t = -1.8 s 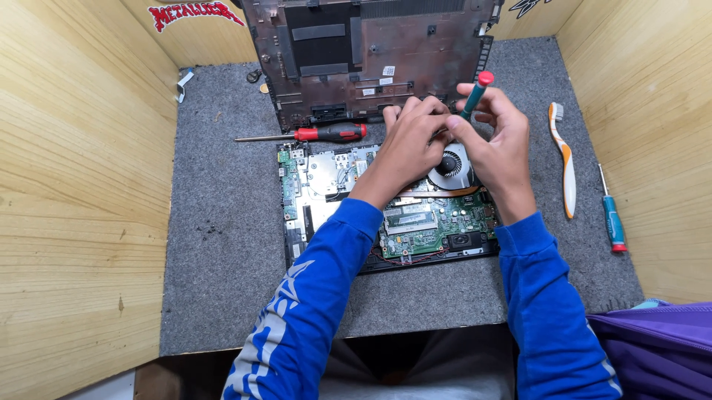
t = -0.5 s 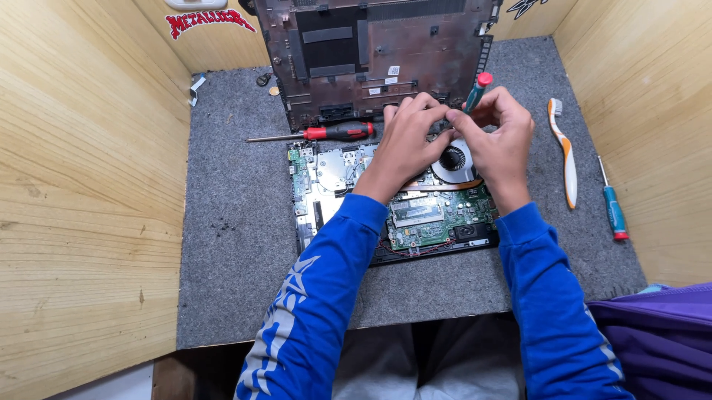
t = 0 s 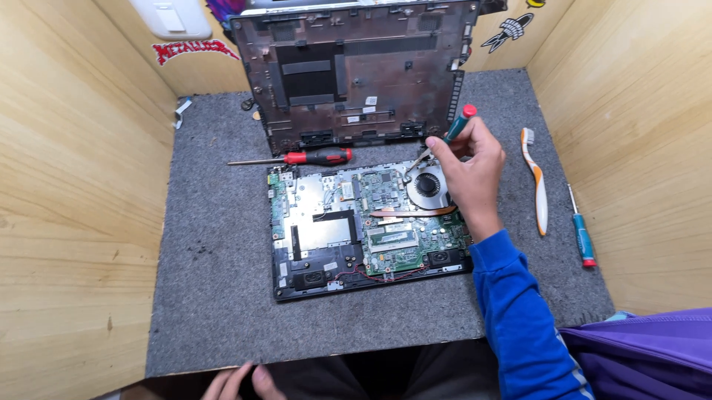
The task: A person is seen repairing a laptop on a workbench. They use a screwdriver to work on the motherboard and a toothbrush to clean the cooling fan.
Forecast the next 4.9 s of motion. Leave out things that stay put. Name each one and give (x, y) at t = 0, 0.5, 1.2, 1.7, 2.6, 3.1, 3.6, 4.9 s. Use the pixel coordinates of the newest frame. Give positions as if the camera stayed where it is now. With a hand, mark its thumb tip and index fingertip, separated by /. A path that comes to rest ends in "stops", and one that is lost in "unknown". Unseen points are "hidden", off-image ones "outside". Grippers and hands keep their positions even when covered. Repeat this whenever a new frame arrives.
teal precision screwdriver with red cap: (452, 133) (447, 133) (456, 141) (461, 125) (477, 156) (477, 156) (477, 156) (501, 157)
white and orange toothbrush: (538, 179) (538, 179) (538, 179) (538, 179) (539, 186) (435, 289) (452, 306) hidden
right hand: (428, 139)/(449, 145) (429, 139)/(448, 142) (439, 145)/(448, 145) (437, 132)/(445, 139) (536, 208)/(553, 190) (444, 320)/(443, 312) (438, 328)/(447, 343) (508, 157)/(503, 140)

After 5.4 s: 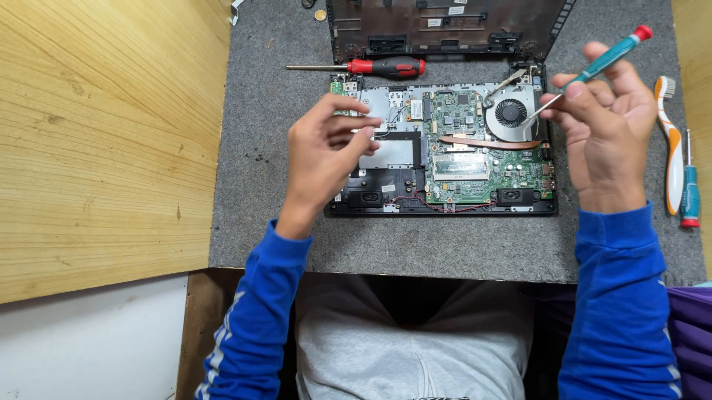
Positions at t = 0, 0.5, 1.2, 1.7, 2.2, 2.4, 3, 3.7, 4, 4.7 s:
teal precision screwdriver with red cap: (595, 68) (530, 71) (507, 119) (503, 126) (494, 135) (530, 138) (568, 179) (550, 181) (555, 186) (531, 177)
left hand: (373, 132)/(366, 114) (432, 99)/(434, 88) (433, 101)/(439, 100) (433, 102)/(438, 102) (431, 102)/(442, 99) (422, 98)/(441, 84) (456, 168)/(455, 150) (452, 165)/(454, 152) (463, 174)/(463, 163) (498, 192)/(488, 197)
right hand: (568, 84)/(585, 56) (503, 72)/(531, 66) (485, 116)/(512, 114) (482, 122)/(510, 117) (472, 128)/(499, 128) (511, 133)/(540, 132) (542, 170)/(566, 167) (520, 173)/(544, 168) (516, 177)/(541, 171) (492, 170)/(514, 179)

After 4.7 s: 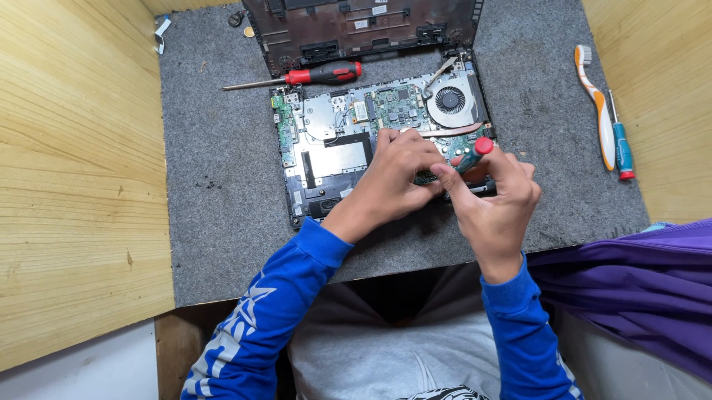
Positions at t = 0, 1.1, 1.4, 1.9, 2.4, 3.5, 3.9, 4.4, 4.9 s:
teal precision screwdriver with red cap: (466, 162) (472, 159) (474, 161) (472, 158) (459, 158) (483, 162) (518, 166) (521, 176) (530, 180)
left hand: (449, 180)/(441, 186) (456, 182)/(451, 183) (458, 183)/(458, 184) (459, 182)/(458, 181) (452, 180)/(450, 184) (448, 192)/(449, 181) (252, 172)/(254, 152) (190, 187)/(189, 193) (291, 173)/(287, 173)
right hand: (438, 160)/(459, 165) (451, 168)/(461, 149) (456, 177)/(460, 144) (452, 171)/(459, 152) (440, 175)/(449, 161) (450, 167)/(466, 163) (489, 153)/(497, 159) (491, 162)/(498, 167) (507, 166)/(515, 160)

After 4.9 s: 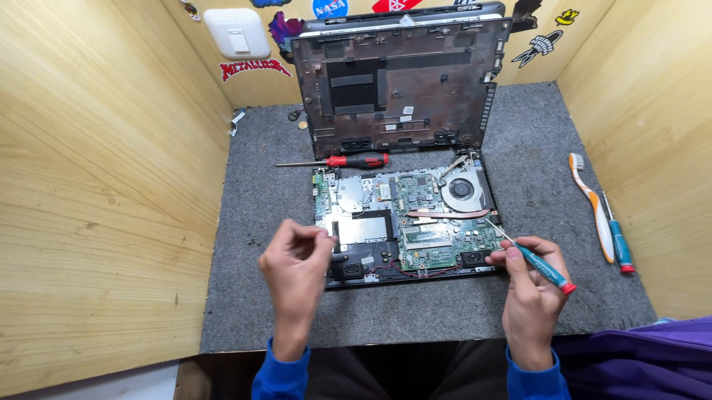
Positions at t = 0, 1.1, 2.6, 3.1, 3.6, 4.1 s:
teal precision screwdriver with red cap: (533, 259) (549, 254) (558, 258) (552, 256) (536, 258) (534, 263)
left hand: (327, 234)/(324, 234) (467, 222)/(489, 211) (482, 236)/(498, 214) (478, 237)/(500, 216) (475, 233)/(498, 218) (474, 232)/(495, 216)
right hand: (512, 245)/(519, 240) (533, 245)/(531, 243) (542, 246)/(537, 245) (533, 244)/(531, 243) (519, 248)/(517, 250) (515, 254)/(513, 250)

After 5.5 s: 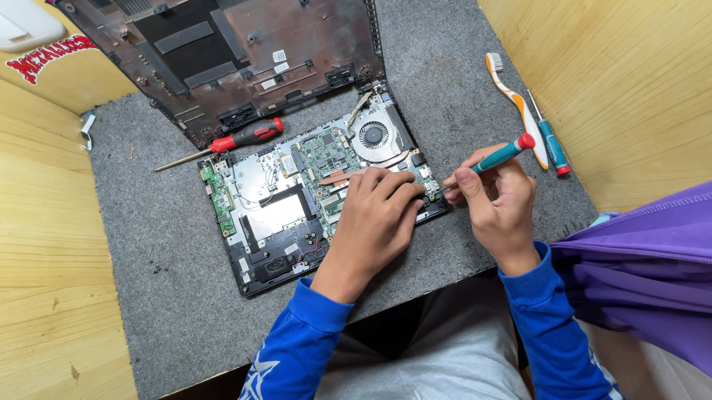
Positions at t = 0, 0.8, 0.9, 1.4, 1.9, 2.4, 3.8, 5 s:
teal precision screwdriver with red cap: (487, 163) (489, 169) (484, 173) (496, 172) (487, 170) (480, 176) (460, 172) (474, 152)
left hand: (419, 199)/(422, 191) (421, 194)/(423, 193) (420, 194)/(421, 192) (421, 198)/(420, 185) (418, 200)/(420, 194) (417, 200)/(420, 195) (434, 198)/(429, 195) (449, 197)/(453, 187)
right hand: (460, 165)/(464, 170) (458, 173)/(462, 175) (453, 176)/(459, 177) (465, 173)/(469, 176) (457, 172)/(463, 176) (451, 178)/(459, 183) (425, 182)/(453, 172) (462, 169)/(468, 144)

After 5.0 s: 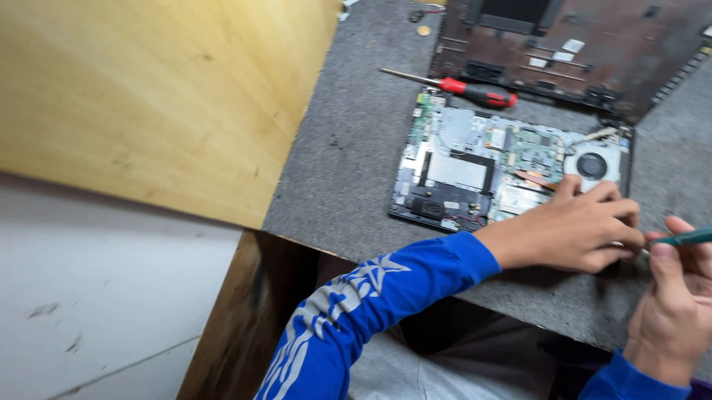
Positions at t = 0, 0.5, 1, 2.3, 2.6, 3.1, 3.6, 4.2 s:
teal precision screwdriver with red cap: (684, 238) (661, 237) (662, 241) (654, 245) hidden hidden hidden (660, 211)
left hand: (630, 261)/(634, 255) (605, 252)/(604, 249) (321, 171)/(322, 152) (406, 156)/(408, 142) (710, 258)/outside (684, 247)/outside (692, 263)/outside (647, 234)/(711, 213)
right hand: (658, 246)/(679, 227) (642, 232)/(651, 229) (622, 230)/(656, 243) (615, 229)/(617, 235) (639, 245)/(641, 279) (629, 241)/(634, 240) (649, 252)/(638, 254) (627, 227)/(655, 239)

